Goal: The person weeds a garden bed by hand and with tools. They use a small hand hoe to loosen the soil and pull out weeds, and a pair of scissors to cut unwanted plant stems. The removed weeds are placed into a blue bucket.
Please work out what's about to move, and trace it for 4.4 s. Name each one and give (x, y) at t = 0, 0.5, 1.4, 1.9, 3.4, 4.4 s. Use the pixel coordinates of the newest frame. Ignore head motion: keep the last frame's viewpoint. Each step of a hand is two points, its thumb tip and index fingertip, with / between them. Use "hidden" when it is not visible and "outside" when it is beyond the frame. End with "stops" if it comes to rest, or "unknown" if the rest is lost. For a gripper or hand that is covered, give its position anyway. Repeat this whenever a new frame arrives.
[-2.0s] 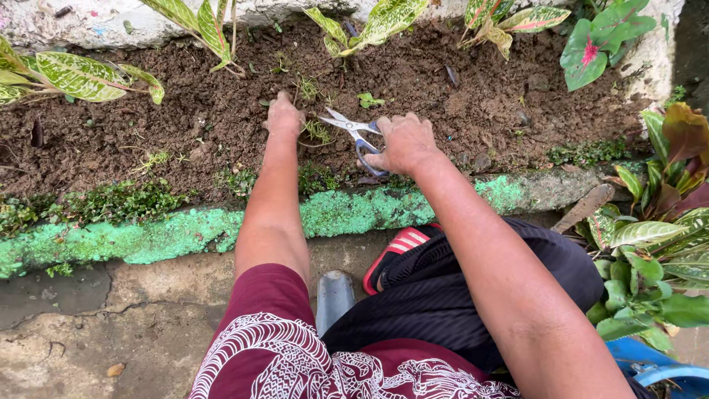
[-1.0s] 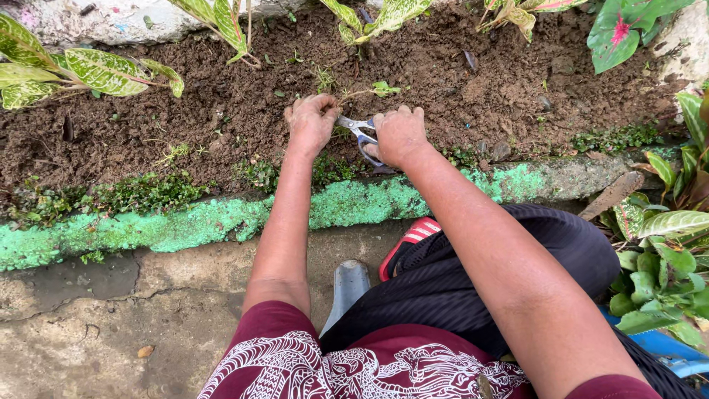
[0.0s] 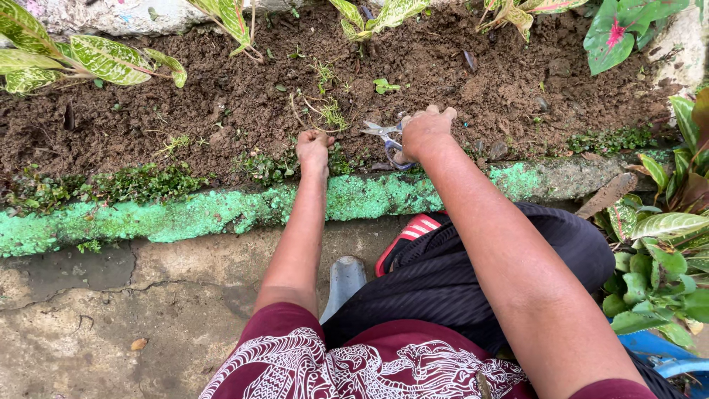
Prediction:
blue-handled scissors: (387, 136) (383, 131) (385, 134) (374, 137) (374, 109) (379, 107)
bunch of thin weed stems: (323, 76) (323, 76) (335, 101) (334, 102) (319, 74) (320, 66)
left hand: (323, 131)/(323, 133) (331, 122)/(329, 115) (349, 111)/(350, 110) (345, 119)/(345, 118) (341, 76)/(320, 81) (334, 76)/(324, 68)
right hand: (397, 165)/(413, 130) (390, 158)/(408, 128) (388, 162)/(408, 131) (381, 158)/(397, 132) (378, 140)/(402, 109) (382, 137)/(406, 111)

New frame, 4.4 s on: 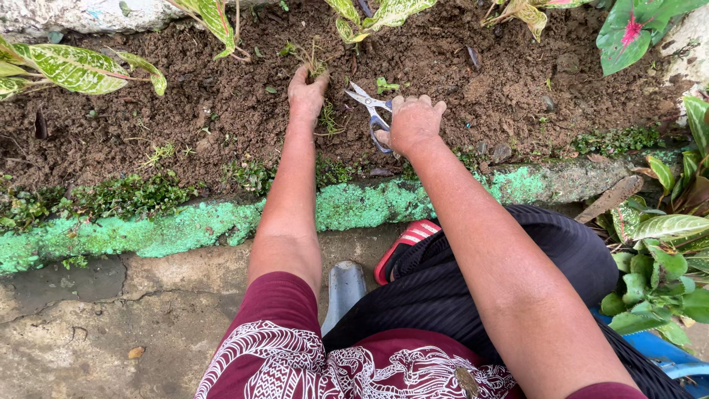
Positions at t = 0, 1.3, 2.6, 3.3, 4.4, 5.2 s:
blue-handled scissors: (373, 109) (370, 97) (556, 268) (605, 339) stops
bunch of thin weed stems: (311, 62) (318, 46) outside outside outside outside
left hand: (326, 73)/(315, 64) (329, 70)/(327, 63) outside outside outside outside
right hand: (378, 138)/(403, 108) (387, 115)/(388, 103) (533, 255)/(542, 253) outside outside outside

